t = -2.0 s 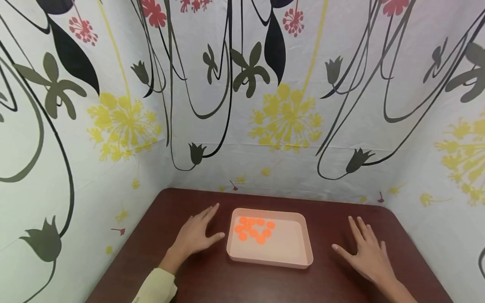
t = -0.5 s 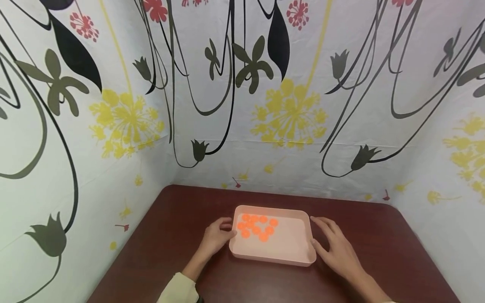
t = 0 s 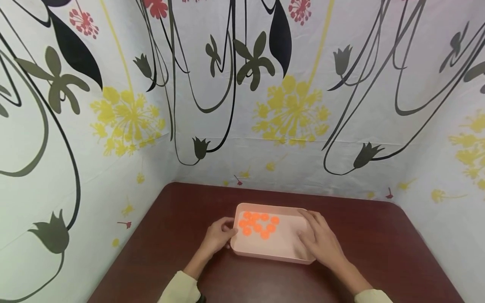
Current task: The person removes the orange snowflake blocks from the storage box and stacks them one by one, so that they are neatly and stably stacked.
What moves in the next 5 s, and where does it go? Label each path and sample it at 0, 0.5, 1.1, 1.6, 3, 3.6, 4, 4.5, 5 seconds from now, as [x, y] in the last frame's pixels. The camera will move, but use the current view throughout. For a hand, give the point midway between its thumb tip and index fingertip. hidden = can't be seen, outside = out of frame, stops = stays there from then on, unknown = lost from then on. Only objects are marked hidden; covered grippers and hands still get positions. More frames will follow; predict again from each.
orange snowflake block: [271, 228] [271, 228] [271, 228] [271, 228] [292, 218] [330, 223] [343, 226] stops
right hand: [303, 221] [288, 219] [280, 222] [276, 228] [296, 221] [334, 225] [347, 229] stops

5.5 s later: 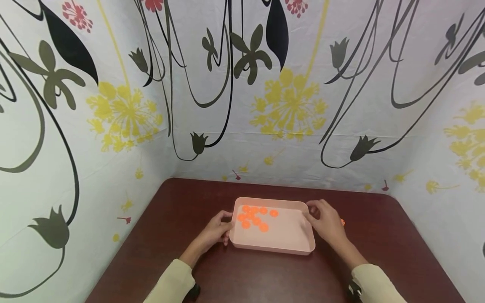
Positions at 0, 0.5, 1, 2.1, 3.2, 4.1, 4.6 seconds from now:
orange snowflake block: [274, 214] [274, 214] [275, 213] [275, 214] [285, 212] [341, 217] [340, 221]
right hand: [310, 208] [282, 217] [279, 218] [282, 219] [289, 215] [346, 220] [346, 224]

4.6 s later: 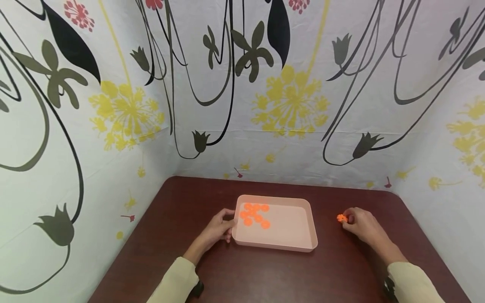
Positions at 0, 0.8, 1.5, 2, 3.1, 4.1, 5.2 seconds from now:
orange snowflake block: [266, 225] [266, 225] [266, 225] [266, 225] [266, 224] [286, 219] [343, 217]
right hand: [348, 221] [336, 214] [294, 216] [275, 223] [271, 227] [291, 221] [349, 220]

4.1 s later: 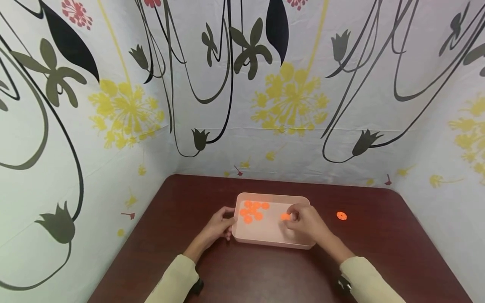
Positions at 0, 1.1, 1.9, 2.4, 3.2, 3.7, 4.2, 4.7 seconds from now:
orange snowflake block: [286, 216] [342, 215] stops
right hand: [291, 219] [349, 218] [348, 217] [340, 211] [293, 214] [272, 217] [265, 218] [262, 218]

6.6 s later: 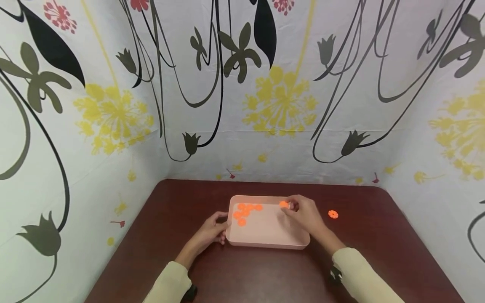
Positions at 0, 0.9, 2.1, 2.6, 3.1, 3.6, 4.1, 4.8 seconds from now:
orange snowflake block: [284, 205] [330, 210] [333, 212] stops
right hand: [288, 206] [335, 212] [337, 213] [330, 207] [306, 198] [279, 202] [265, 209] [262, 212]

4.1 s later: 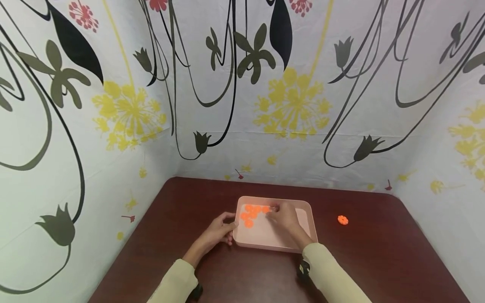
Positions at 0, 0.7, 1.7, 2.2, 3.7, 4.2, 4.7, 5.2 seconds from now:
orange snowflake block: [266, 209] [266, 208] [267, 208] [271, 215] [337, 216] [343, 219] stops
right hand: [273, 211] [271, 214] [273, 213] [274, 216] [341, 218] [350, 222] [348, 220] [346, 217]

